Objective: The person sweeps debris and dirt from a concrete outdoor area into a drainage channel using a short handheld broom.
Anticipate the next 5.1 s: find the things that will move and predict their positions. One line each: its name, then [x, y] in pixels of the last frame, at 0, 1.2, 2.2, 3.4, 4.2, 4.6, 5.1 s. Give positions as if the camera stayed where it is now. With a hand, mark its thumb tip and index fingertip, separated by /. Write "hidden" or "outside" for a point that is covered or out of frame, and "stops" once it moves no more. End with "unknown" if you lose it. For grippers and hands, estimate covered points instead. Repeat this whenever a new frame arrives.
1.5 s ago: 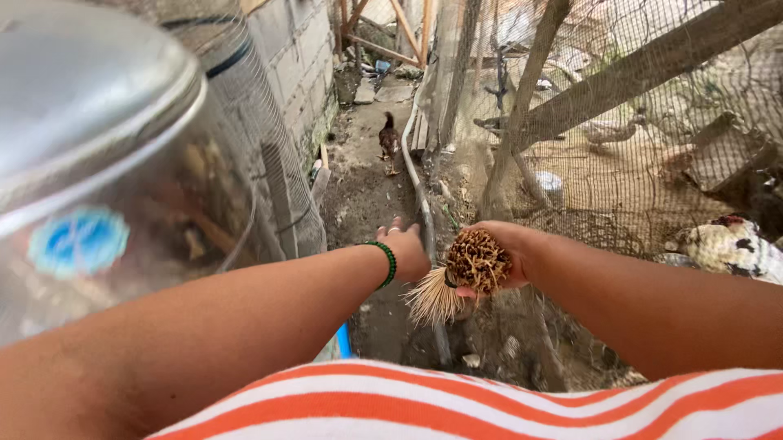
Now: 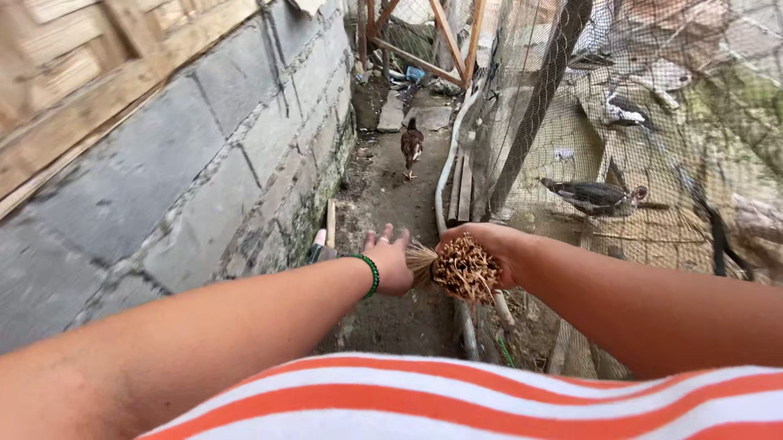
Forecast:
short stick broom with black band: [445, 265] [413, 45] outside outside outside outside outside
left hand: [404, 277]/[402, 232] [394, 56]/[388, 37] [408, 1]/outside outside outside outside outside
right hand: [443, 236]/[438, 253] [413, 31]/[410, 36] outside outside outside outside outside

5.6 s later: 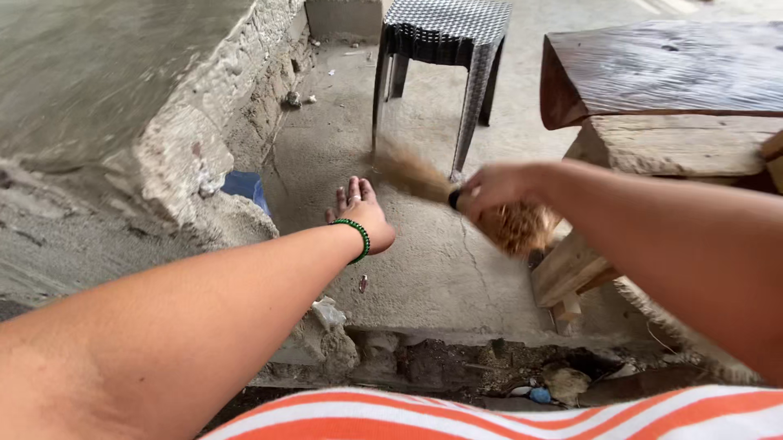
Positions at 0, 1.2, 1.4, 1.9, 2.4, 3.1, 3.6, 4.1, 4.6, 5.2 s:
short stick broom with black band: [458, 198] [484, 167] [421, 180] [557, 293] [347, 279] [571, 401] outside outside outside outside
crumpled clear plastic wrapper: hidden hidden hidden hidden [293, 343] [303, 418] outside outside outside outside
left hand: [388, 228]/[363, 176] [369, 260]/[338, 229] [347, 289]/[355, 278] [314, 394]/[316, 379] [292, 400]/[289, 381] outside/[296, 428] outside outside outside outside
right hand: [466, 218]/[460, 195] [528, 167]/[507, 153] [442, 188]/[455, 179] [643, 420]/[587, 339] [378, 310]/[362, 267] outside/[639, 424] outside outside outside outside

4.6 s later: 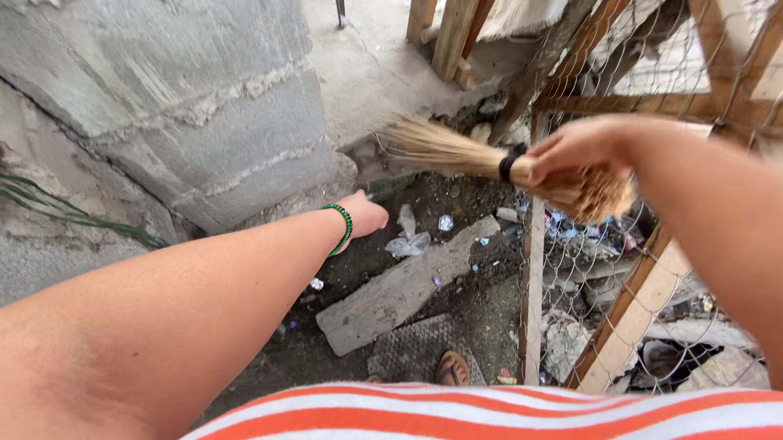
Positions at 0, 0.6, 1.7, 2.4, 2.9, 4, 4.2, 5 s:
short stick broom with black band: [507, 165] [527, 217] [461, 288] [475, 268] [477, 291] [507, 237] [509, 222] [372, 282]
left hand: [381, 222]/[362, 197] [390, 264]/[368, 240] [360, 258]/[331, 213] [358, 262]/[329, 211] [360, 274]/[328, 226] [337, 282]/[302, 236] [342, 283]/[305, 237] [289, 327]/[232, 293]
right hand: [534, 179]/[524, 169] [543, 221]/[550, 237] [498, 293]/[494, 299] [518, 284]/[508, 281] [515, 308]/[497, 288] [539, 227]/[548, 244] [530, 225]/[543, 241] [364, 291]/[377, 298]

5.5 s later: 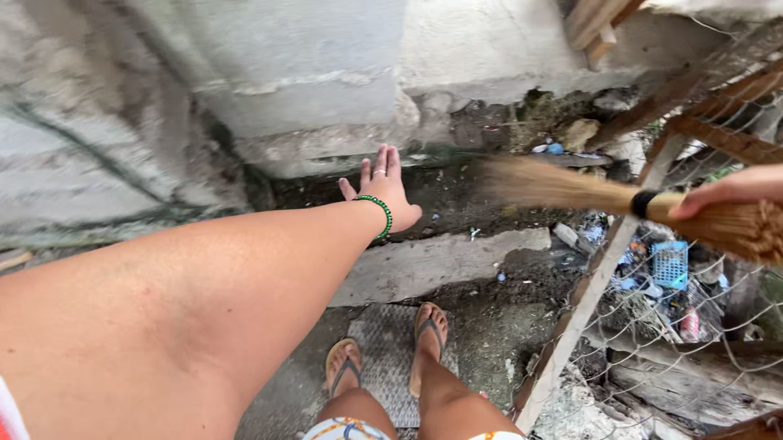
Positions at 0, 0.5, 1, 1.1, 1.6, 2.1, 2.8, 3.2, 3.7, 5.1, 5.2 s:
short stick broom with black band: [630, 202] [728, 160] [683, 178] [715, 162] [700, 187] [689, 193] [559, 248] [473, 297] [385, 358] [642, 250] [653, 229]
round blue plastic cap: [555, 148] hidden hidden hidden [452, 181] [400, 252] [400, 252] [369, 305] [355, 320] stops
left hand: [414, 213]/[392, 147] [503, 185]/[484, 128] [512, 181]/[495, 120] [514, 179]/[497, 117] [497, 187]/[478, 126] [462, 195]/[444, 135] [376, 251]/[345, 189] [308, 295]/[277, 231] [321, 305]/[286, 235] [508, 225]/[493, 161] [519, 221]/[504, 157]
right hand: [665, 221]/[680, 231] [736, 167]/[752, 187] [732, 197]/[729, 182] [751, 183]/[756, 193] [738, 207]/[747, 209] [733, 208]/[735, 221] [566, 257]/[573, 280] [517, 314]/[524, 340] [433, 381]/[426, 361] [673, 268]/[666, 294] [677, 242]/[670, 268]

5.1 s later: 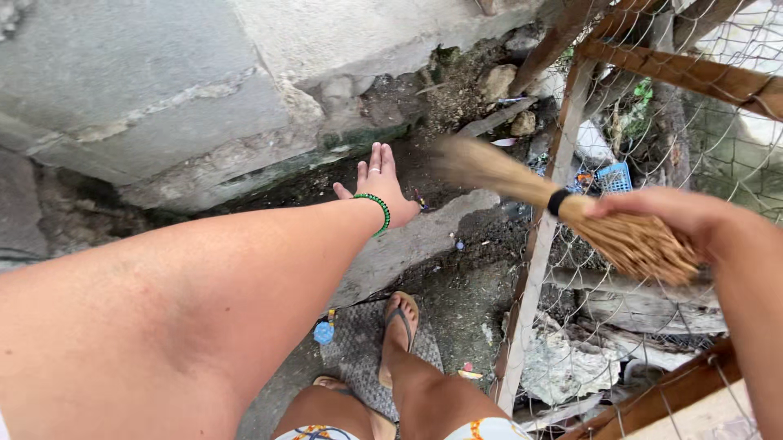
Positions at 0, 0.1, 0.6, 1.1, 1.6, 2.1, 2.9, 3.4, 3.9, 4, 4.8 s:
short stick broom with black band: [554, 200] [563, 174] [587, 110] [606, 101] [602, 123] [607, 50] [519, 143] [503, 179] [484, 182] [493, 182] [390, 253]
left hand: [415, 211]/[383, 146] [426, 203]/[394, 138] [415, 190]/[384, 130] [419, 171]/[389, 114] [406, 180]/[374, 123] [375, 189]/[341, 133] [357, 224]/[315, 162] [386, 218]/[345, 157] [361, 226]/[319, 170] [349, 228]/[306, 172] [213, 335]/[144, 299]
right hand: [583, 214]/[588, 239] [585, 183]/[588, 209] [611, 106]/[601, 126] [623, 86]/[628, 117] [602, 131]/[602, 141] [581, 90]/[600, 106] [535, 149]/[560, 157] [517, 191]/[541, 190] [488, 204]/[496, 203] [528, 198]/[524, 178] [429, 249]/[440, 264]

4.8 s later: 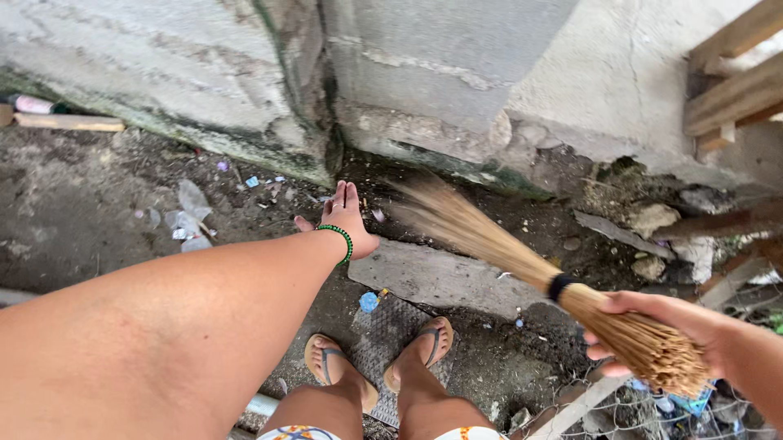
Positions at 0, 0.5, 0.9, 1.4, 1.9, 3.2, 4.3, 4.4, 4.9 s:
short stick broom with black band: [551, 281] [328, 253] [282, 269] [247, 253] [129, 254] outside [256, 327] [258, 346] [368, 380]
left hand: [377, 242]/[348, 184] [242, 260]/[200, 206] [202, 279]/[154, 227] [169, 274]/[113, 227] [114, 280]/[38, 244] outside [90, 188]/[131, 104] [113, 207]/[158, 130] [218, 253]/[277, 176]
right hand: [600, 301]/[582, 319] [362, 256]/[369, 280] [264, 277]/[303, 285] [217, 237]/[234, 254] [105, 243]/[128, 264] outside [233, 331]/[251, 352] [249, 324]/[254, 350] [363, 394]/[357, 417]

